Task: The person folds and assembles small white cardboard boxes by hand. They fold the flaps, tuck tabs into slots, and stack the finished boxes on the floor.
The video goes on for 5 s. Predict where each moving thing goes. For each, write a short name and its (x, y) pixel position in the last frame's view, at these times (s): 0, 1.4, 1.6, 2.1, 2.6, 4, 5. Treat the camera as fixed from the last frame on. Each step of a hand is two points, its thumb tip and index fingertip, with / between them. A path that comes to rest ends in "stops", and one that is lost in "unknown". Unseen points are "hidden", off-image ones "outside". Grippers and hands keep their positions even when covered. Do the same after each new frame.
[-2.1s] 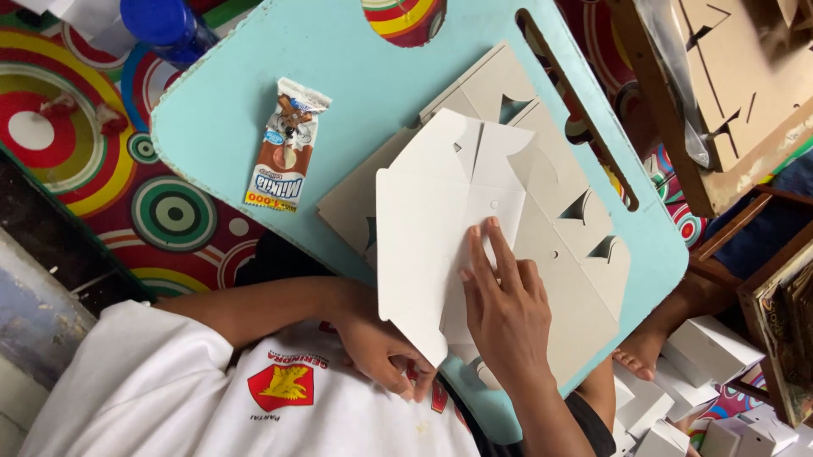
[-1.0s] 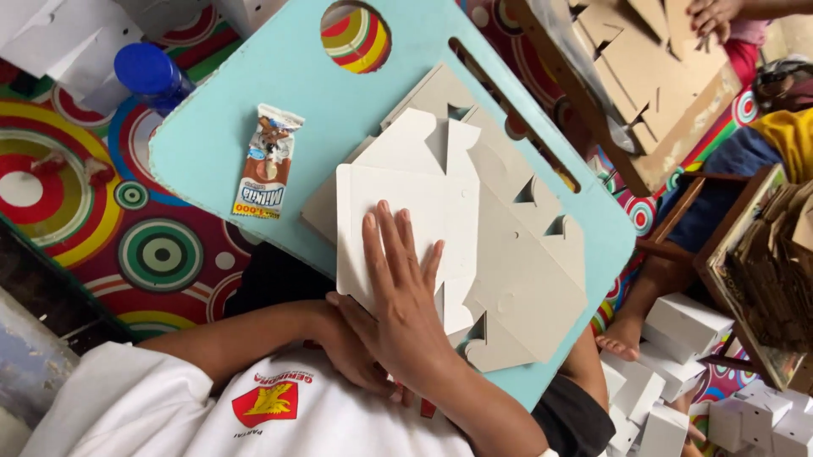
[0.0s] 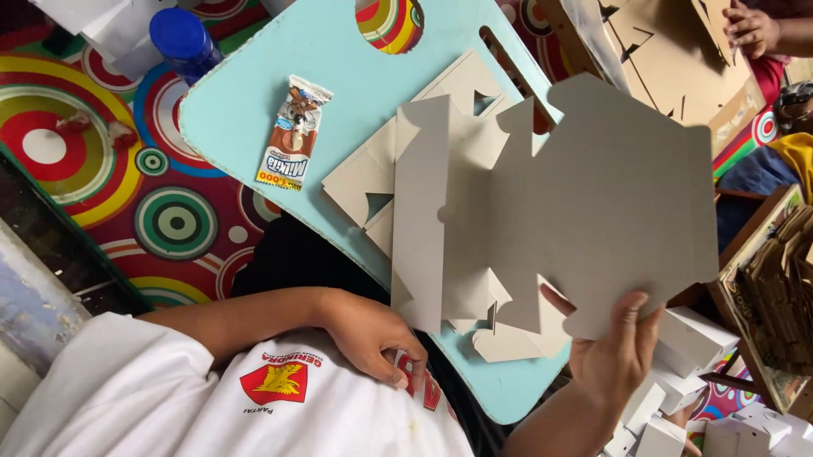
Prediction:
white die-cut cardboard box blank: (533, 216) (503, 237) (510, 232) (498, 233) (480, 236) (469, 224) (470, 222)
left hand: (401, 383)/(411, 387) (393, 347)/(409, 361) (402, 342)/(418, 356) (406, 345)/(418, 355) (394, 350)/(403, 351) (388, 382)/(399, 387) (370, 422)/(380, 418)
right hand: (638, 290)/(651, 286) (591, 232)/(629, 219) (619, 232)/(640, 220) (534, 272)/(534, 227) (512, 223)/(505, 205) (494, 214)/(516, 173) (497, 216)/(529, 187)

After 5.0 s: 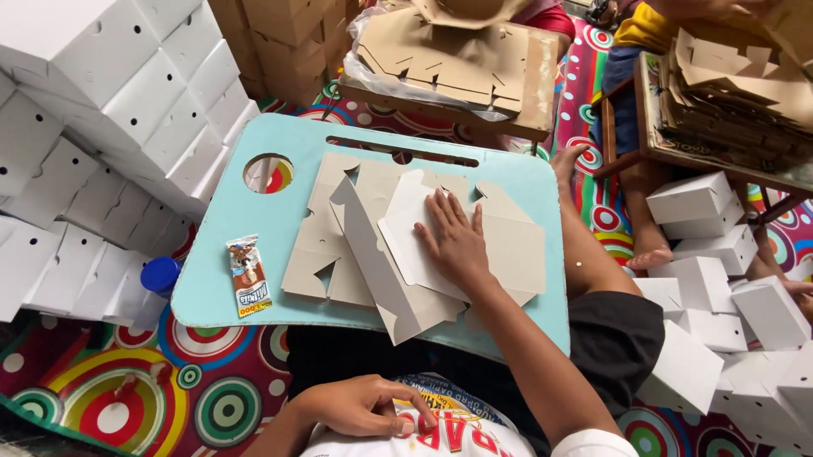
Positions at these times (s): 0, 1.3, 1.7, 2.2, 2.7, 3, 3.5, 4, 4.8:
white die-cut cardboard box blank: (413, 248) (474, 264) (483, 257) (462, 254) (452, 248) (455, 244) (465, 247) (473, 253) (466, 249)
left hand: (414, 427)/(432, 427) (418, 431)/(433, 430) (420, 433)/(435, 432) (416, 429)/(437, 429) (408, 423)/(432, 427) (410, 423)/(433, 420) (412, 423)/(427, 422) (418, 426)/(435, 428) (399, 416)/(419, 414)
right hand: (418, 228)/(428, 197) (472, 319)/(482, 261) (565, 272)/(601, 238) (478, 311)/(480, 270) (420, 337)/(378, 294) (417, 315)/(384, 296) (422, 266)/(402, 246) (434, 271)/(404, 249) (417, 223)/(422, 187)

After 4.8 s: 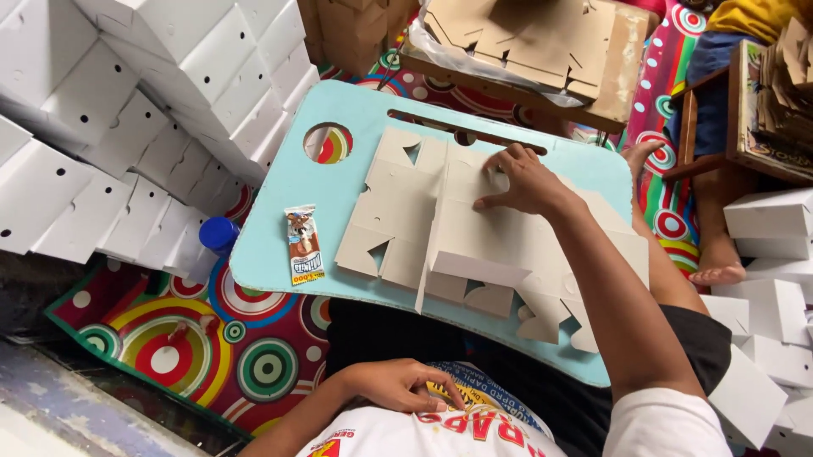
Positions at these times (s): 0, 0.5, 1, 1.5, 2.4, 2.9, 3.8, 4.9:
white die-cut cardboard box blank: (523, 241) (519, 258) (518, 266) (520, 265) (510, 269) (504, 251) (493, 264) (497, 254)
left hand: (441, 404)/(460, 404) (446, 407)/(466, 408) (454, 410)/(473, 409) (459, 403)/(469, 406) (477, 418)/(487, 426) (481, 425)/(491, 436) (485, 430)/(499, 441) (492, 411)/(494, 414)
right hand: (475, 208)/(484, 170) (486, 205)/(484, 191) (469, 254)/(467, 228) (461, 292)/(454, 240) (446, 285)/(448, 241) (442, 283)/(446, 238) (449, 274)/(446, 238) (525, 342)/(509, 317)

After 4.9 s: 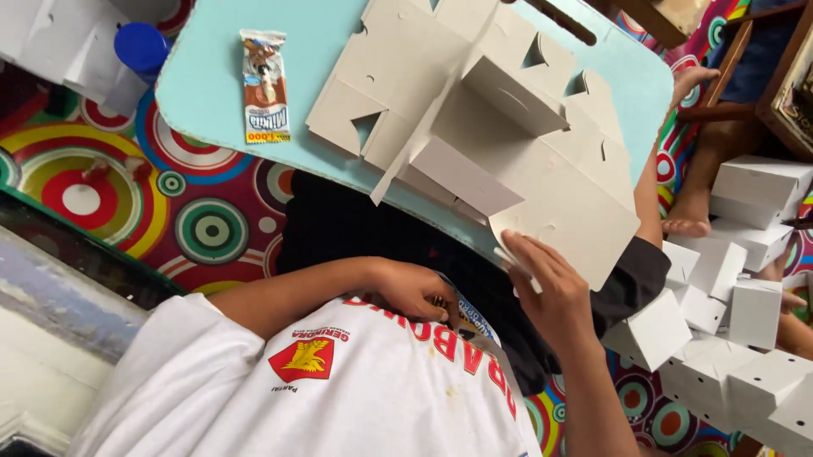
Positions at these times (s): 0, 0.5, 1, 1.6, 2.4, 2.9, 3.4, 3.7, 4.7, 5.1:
white die-cut cardboard box blank: (508, 165) (521, 163) (515, 165) (506, 182) (470, 204) (481, 177) (476, 160) (474, 160) (465, 159) (465, 151)
left hand: (453, 321)/(451, 322) (449, 311)/(454, 320) (448, 308)/(454, 317) (448, 307)/(454, 316) (449, 302)/(456, 309) stops
right hand: (507, 265)/(500, 238) (531, 206)/(538, 174) (580, 137)/(599, 110) (561, 167)/(590, 157) (531, 215)/(523, 193) (556, 195)/(544, 155) (573, 196)/(600, 135) (568, 193)/(589, 147) (572, 216)/(561, 182) (563, 235)/(571, 196)

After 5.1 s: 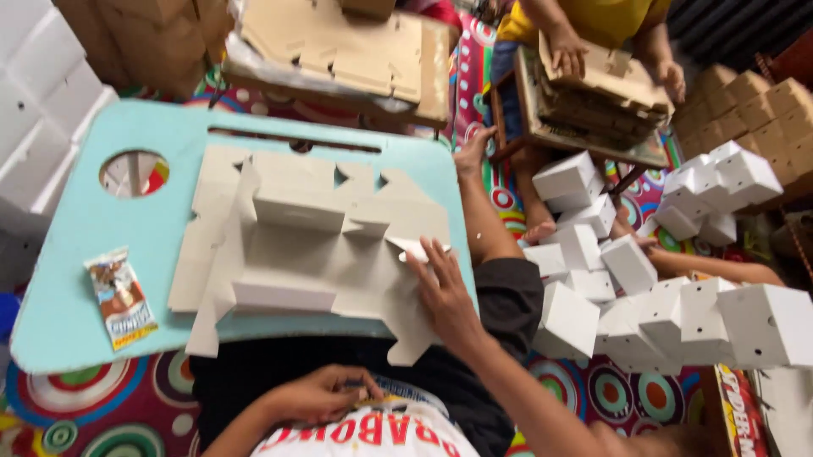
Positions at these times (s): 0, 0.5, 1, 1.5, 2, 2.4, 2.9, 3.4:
white die-cut cardboard box blank: (324, 260) (332, 259) (323, 225) (324, 219) (328, 226) (332, 221) (342, 225) (340, 226)
right hand: (425, 286)/(408, 256) (419, 335)/(396, 321) (387, 298)/(381, 285) (382, 259)/(386, 230) (392, 250)/(389, 221) (419, 239)/(419, 210) (446, 236)/(462, 216) (435, 241)/(455, 226)

